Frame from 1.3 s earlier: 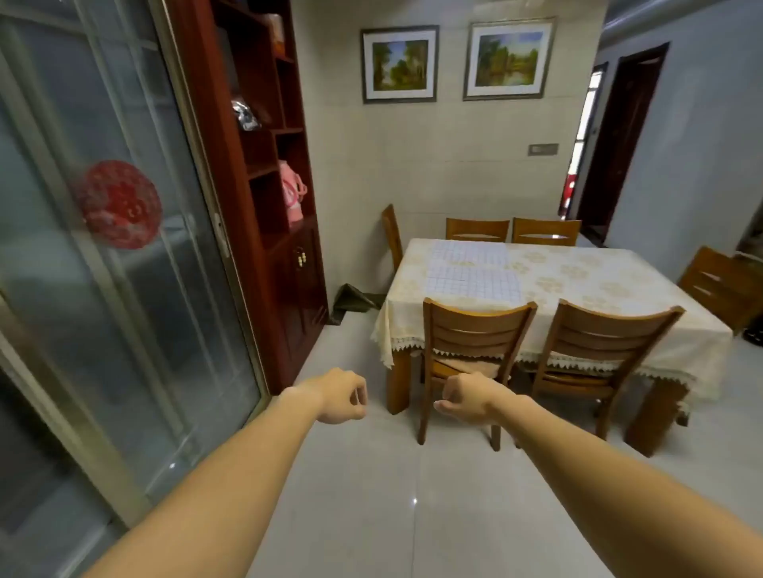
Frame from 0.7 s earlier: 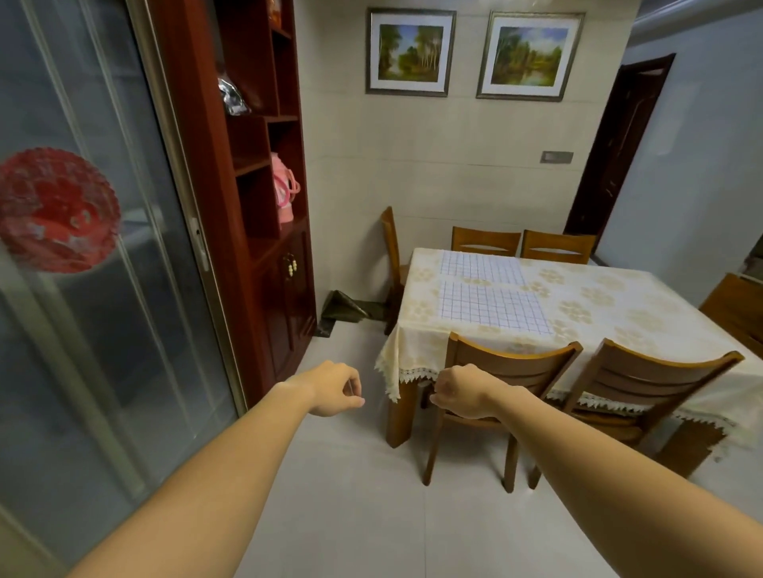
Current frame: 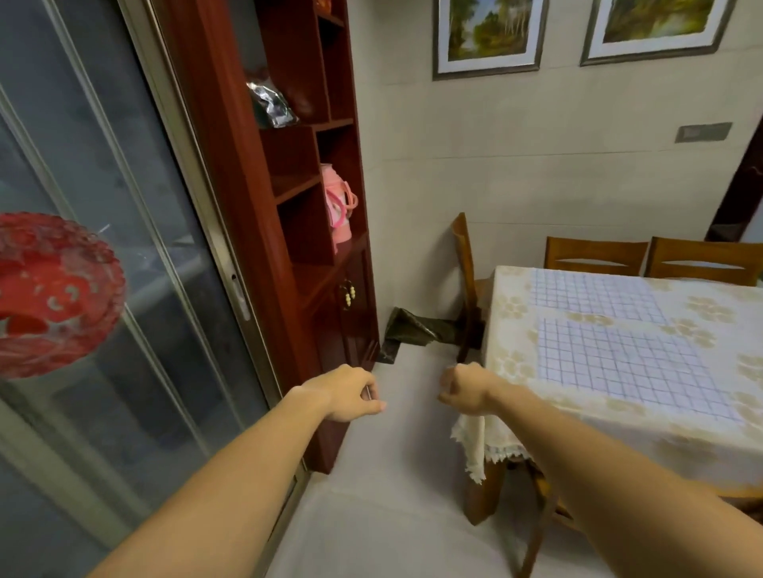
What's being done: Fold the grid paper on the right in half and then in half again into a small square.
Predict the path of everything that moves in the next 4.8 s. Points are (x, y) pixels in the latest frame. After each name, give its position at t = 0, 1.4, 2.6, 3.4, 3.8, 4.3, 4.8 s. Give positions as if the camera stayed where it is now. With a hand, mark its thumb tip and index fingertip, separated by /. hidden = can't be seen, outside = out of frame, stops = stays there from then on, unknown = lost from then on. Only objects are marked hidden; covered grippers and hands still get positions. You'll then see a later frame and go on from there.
white grid sheet with dark lines: (626, 364) (626, 364) (626, 364) (608, 360) (603, 358) (585, 355) (589, 328)
left hand: (387, 404)/(376, 403) (446, 260)/(444, 261) (563, 278)/(564, 281) (593, 340)/(637, 339) (585, 332)/(616, 324) (579, 320)/(580, 320) (597, 295)/(615, 289)
right hand: (437, 392)/(442, 386) (476, 265)/(482, 270) (591, 312)/(606, 323) (612, 341)/(640, 356) (609, 341)/(634, 360) (597, 341)/(615, 360) (561, 315)/(584, 317)

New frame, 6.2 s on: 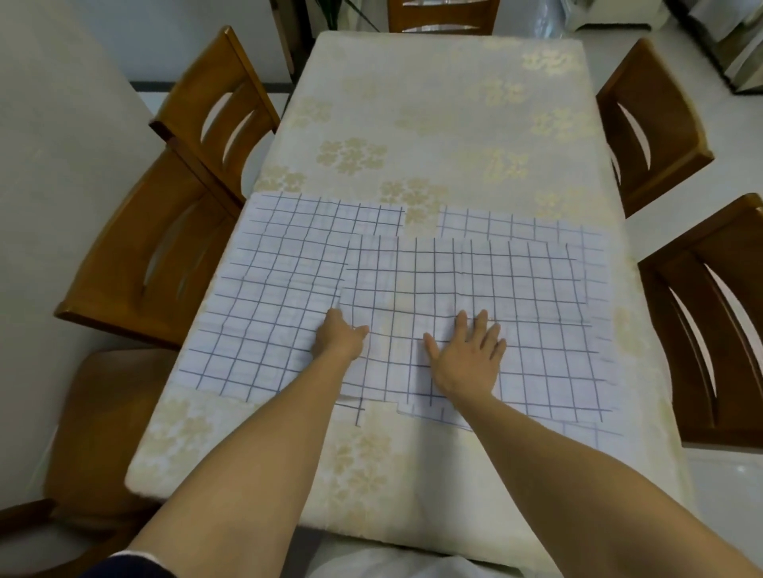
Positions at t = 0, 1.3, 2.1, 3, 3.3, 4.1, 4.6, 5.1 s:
white grid sheet with dark lines: (467, 319) (446, 321) (446, 320) (440, 320) (440, 316) (438, 316) (375, 313) (374, 313)
left hand: (366, 324)/(334, 311) (453, 311)/(443, 279) (451, 312)/(438, 278) (435, 303)/(430, 275) (438, 305)/(435, 275) (437, 300)/(436, 276) (344, 235)/(363, 234) (344, 288)/(330, 272)
right hand: (429, 334)/(466, 312) (465, 312)/(485, 286) (553, 311)/(569, 329) (569, 310)/(564, 326) (560, 276)/(556, 309) (515, 249)/(494, 258) (381, 265)/(390, 243) (372, 295)/(384, 273)

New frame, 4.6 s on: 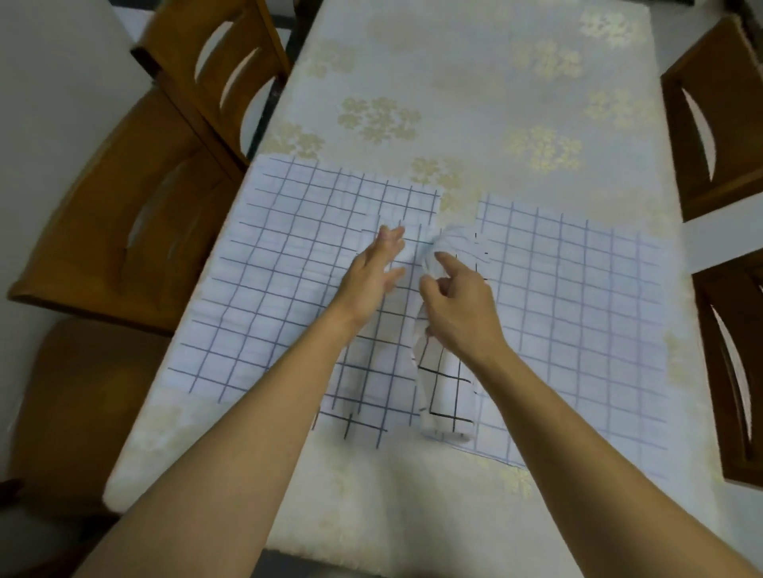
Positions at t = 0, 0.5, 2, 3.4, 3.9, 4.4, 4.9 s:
white grid sheet with dark lines: (417, 331) (406, 323) (416, 321) (429, 369) (440, 379) (440, 373) (448, 369)
left hand: (388, 231)/(404, 228) (370, 287)/(352, 264) (401, 320)/(383, 280) (469, 303)/(461, 303) (451, 291)/(436, 301) (401, 291)/(393, 291) (431, 306)/(426, 275)
right hand: (429, 273)/(438, 244) (407, 302)/(420, 275) (422, 321)/(444, 281) (499, 336)/(496, 344) (493, 334)/(521, 349) (520, 317)/(525, 318) (470, 314)/(487, 281)

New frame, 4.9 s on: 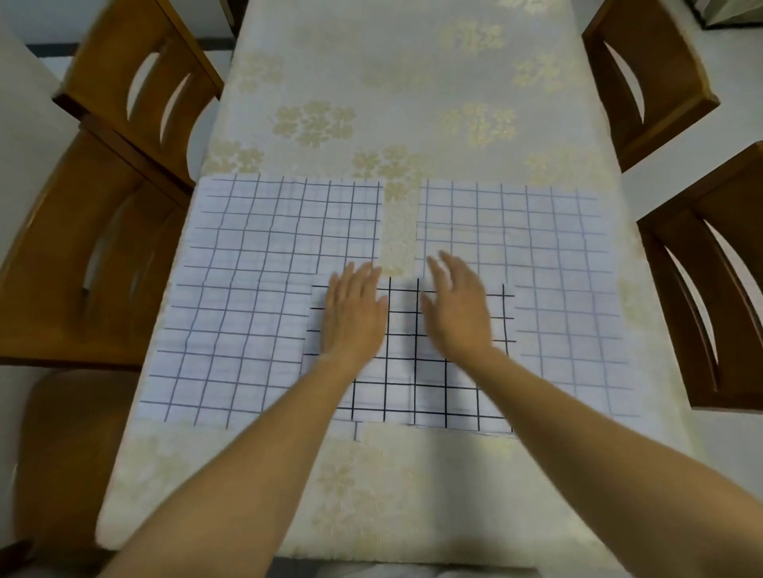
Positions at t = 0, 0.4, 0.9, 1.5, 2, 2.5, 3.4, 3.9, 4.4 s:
white grid sheet with dark lines: (411, 352) (407, 350) (406, 351) (408, 352) (404, 352) (409, 352) (374, 347) (344, 356) (350, 358)
left hand: (384, 294)/(375, 265) (375, 319)/(358, 284) (386, 348)/(372, 312) (394, 325)/(385, 291) (401, 327)/(385, 293) (403, 328)/(387, 292) (388, 334)/(387, 297) unknown
right hand: (423, 295)/(435, 260) (437, 313)/(455, 279) (413, 356)/(426, 319) (522, 321)/(541, 313) (494, 325)/(510, 348) (502, 333)/(516, 353) (394, 306)/(390, 278) (353, 302)/(361, 276) (325, 330)/(338, 295)

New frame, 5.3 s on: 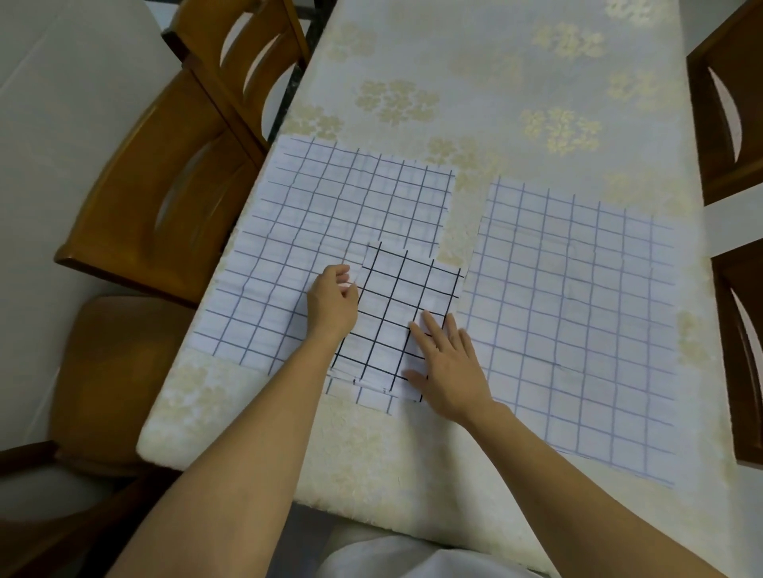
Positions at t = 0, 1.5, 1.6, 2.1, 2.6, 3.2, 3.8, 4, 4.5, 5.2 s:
white grid sheet with dark lines: (395, 323) (401, 323) (401, 323) (400, 323) (405, 327) (406, 324) (411, 327) (422, 351) (477, 347) (470, 353)
left hand: (350, 285)/(344, 268) (433, 316)/(426, 276) (437, 331)/(429, 292) (463, 364)/(435, 299) (398, 268)/(403, 236) (427, 284)/(398, 235) (448, 308)/(461, 308) (452, 295)/(453, 297) (440, 282)/(434, 282) (434, 286)/(434, 267)
right hand: (405, 364)/(414, 318) (446, 300)/(437, 282) (445, 300)/(438, 282) (445, 304)/(463, 258) (409, 306)/(414, 266) (437, 308)/(477, 262) (450, 330)/(456, 337) (467, 331)/(472, 333) (539, 296)/(538, 312) (530, 296)/(550, 283)

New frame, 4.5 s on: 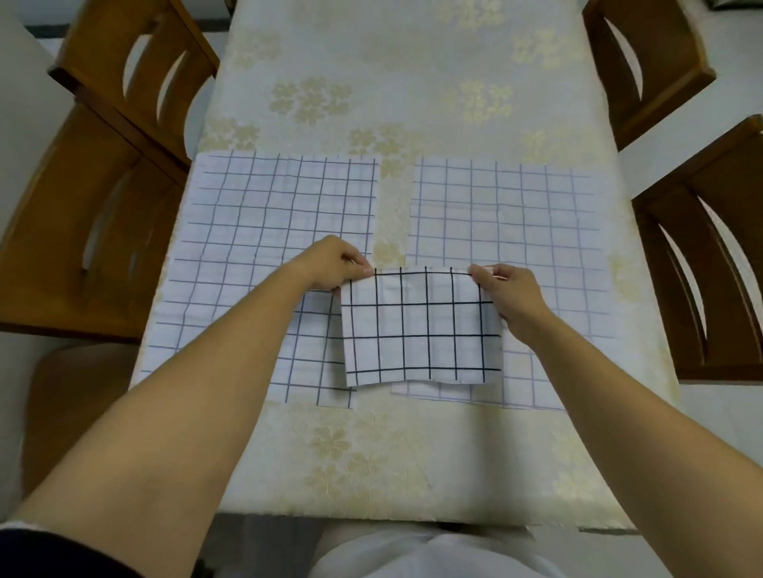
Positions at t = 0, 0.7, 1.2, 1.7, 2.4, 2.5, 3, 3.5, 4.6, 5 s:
white grid sheet with dark lines: (422, 327) (416, 333) (414, 330) (412, 326) (413, 330) (412, 329) (413, 329) (413, 323) (376, 324) (366, 325)
left hand: (374, 270)/(369, 272) (369, 276)/(366, 257) (400, 319)/(387, 284) (401, 320)/(384, 282) (407, 320)/(388, 279) (408, 321)/(391, 279) (404, 318)/(390, 278) (405, 318)/(389, 282) (387, 294)/(376, 274) (345, 283)/(337, 303)
right hand: (471, 265)/(474, 281) (462, 267)/(479, 251) (414, 317)/(414, 284) (417, 308)/(428, 273) (444, 278)/(463, 268) (445, 279)/(465, 268) (451, 284)/(462, 277) (459, 255)/(467, 268) (372, 302)/(385, 275) (355, 322)/(354, 300)

